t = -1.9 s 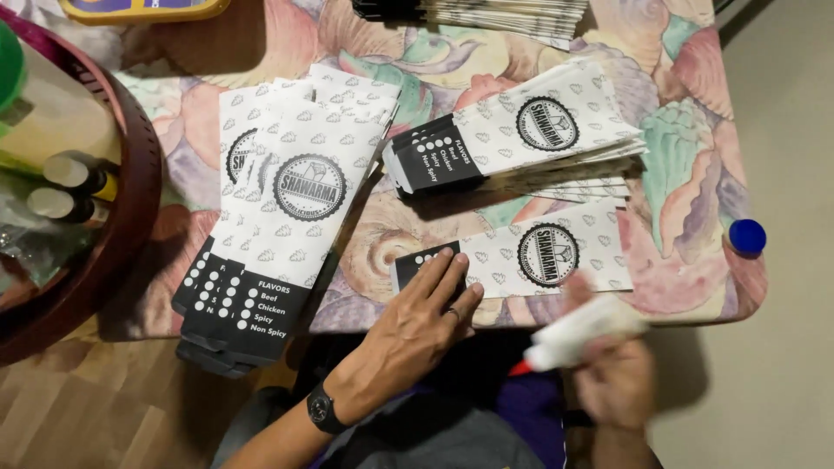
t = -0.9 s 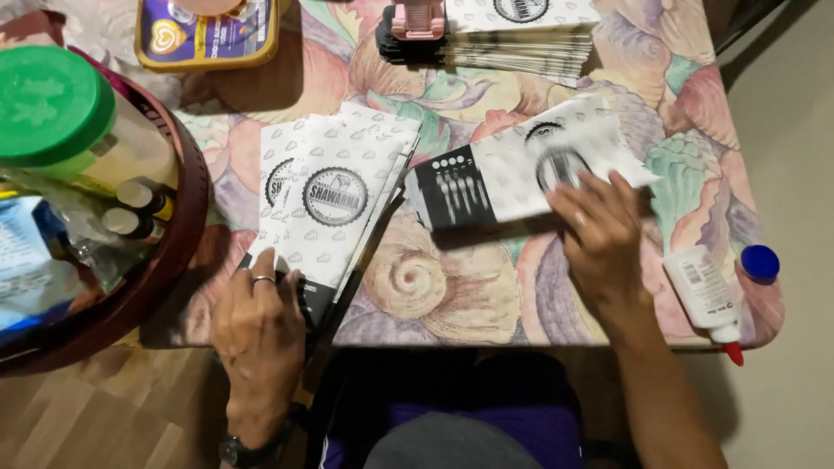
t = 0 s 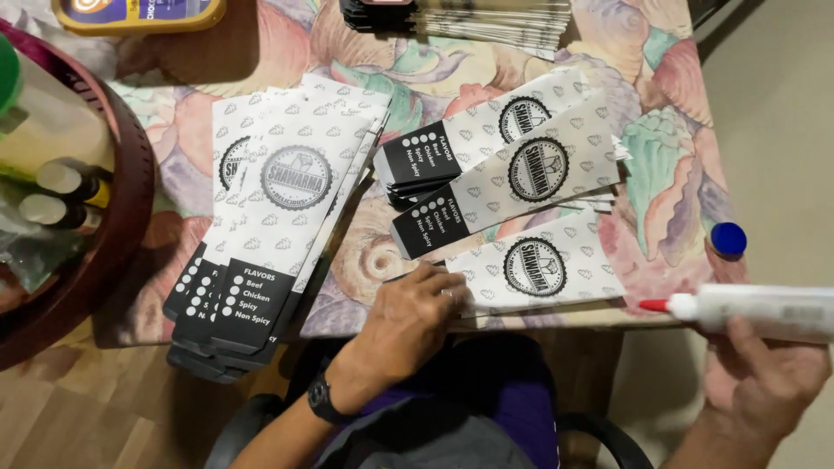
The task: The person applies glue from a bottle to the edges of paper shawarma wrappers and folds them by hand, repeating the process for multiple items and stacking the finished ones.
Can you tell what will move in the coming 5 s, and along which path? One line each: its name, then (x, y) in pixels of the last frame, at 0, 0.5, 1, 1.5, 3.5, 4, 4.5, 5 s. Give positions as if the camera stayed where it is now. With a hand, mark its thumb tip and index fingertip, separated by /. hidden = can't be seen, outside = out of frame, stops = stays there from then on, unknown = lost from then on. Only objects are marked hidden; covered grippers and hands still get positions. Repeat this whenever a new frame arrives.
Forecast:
white glue bottle with red tip: (753, 311) (667, 308) (653, 307) (467, 316) (693, 258) (698, 282) (695, 285) (683, 271)
black and white shawarma wrapper: (508, 271) (508, 269) (506, 272) (503, 269) (296, 229) stops
black and white shawarma wrapper: (508, 184) (508, 184) (508, 184) (508, 184) (476, 249) (497, 256) (502, 254) (497, 260)
left hand: (463, 301)/(459, 294) (450, 267)/(439, 272) (449, 267)/(442, 265) (442, 255)/(442, 261) (371, 270)/(385, 260) (435, 311)/(450, 280) (420, 302)/(438, 270) (416, 319)/(431, 272)
right hand: (736, 311)/(768, 289) (652, 302)/(689, 299) (641, 307)/(700, 309) (451, 330)/(472, 298) (656, 261)/(681, 232) (687, 280)/(718, 262) (684, 299)/(737, 290) (672, 272)/(725, 271)

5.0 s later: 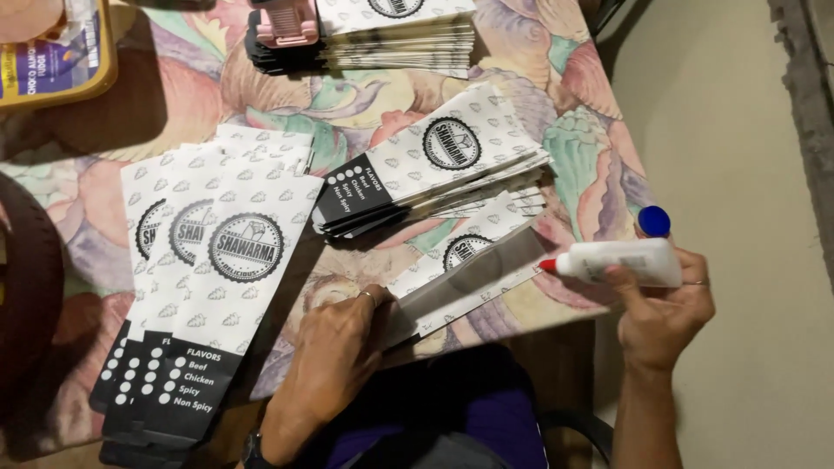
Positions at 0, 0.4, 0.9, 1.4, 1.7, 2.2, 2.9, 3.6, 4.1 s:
white glue bottle with red tip: (615, 263) (605, 267) (441, 333) (447, 362) (558, 316) (608, 272) stops
black and white shawarma wrapper: (446, 279) (444, 282) (447, 273) (440, 278) (441, 284) (436, 307) stops
left hand: (375, 354)/(381, 304) (389, 305)/(378, 310) (384, 288)/(375, 296) (404, 347)/(412, 321) (402, 356)/(414, 332) (393, 355)/(389, 341) (365, 370)/(368, 362) (369, 380)/(389, 356) (378, 372)/(387, 357)
right hand: (609, 264)/(655, 255) (600, 268)/(642, 257) (436, 350)/(464, 309) (464, 362)/(452, 327) (574, 305)/(564, 273) (600, 251)/(623, 220) (513, 333)/(510, 329) (500, 335)/(495, 325) (495, 317)/(500, 312)

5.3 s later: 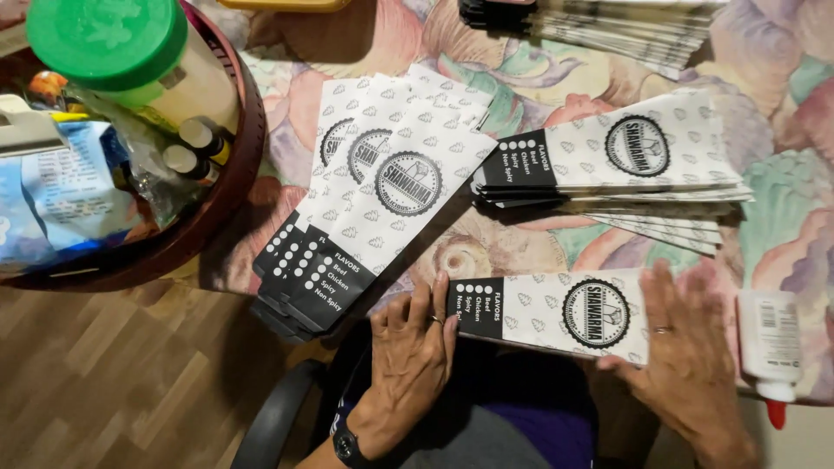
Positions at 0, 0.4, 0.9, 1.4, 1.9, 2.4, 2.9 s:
white glue bottle with red tip: (770, 347) (770, 347) (770, 347) (768, 336) outside (808, 377) (697, 347)
black and white shawarma wrapper: (560, 313) (566, 310) (418, 199) (375, 205) stops
black and white shawarma wrapper: (602, 151) (602, 151) (623, 187) (590, 283) (599, 283) (605, 285) (606, 280)
left hand: (453, 317)/(441, 273) (516, 353)/(524, 305) (360, 230)/(349, 209) (509, 302)/(516, 275) (498, 292)/(520, 289) (521, 269)/(514, 269) (525, 259)/(510, 259)
right hand: (599, 367)/(650, 271) (638, 297)/(681, 223) (648, 235)/(647, 218) (760, 341)/(814, 312) outside (795, 371)/outside (692, 352)/(749, 341)

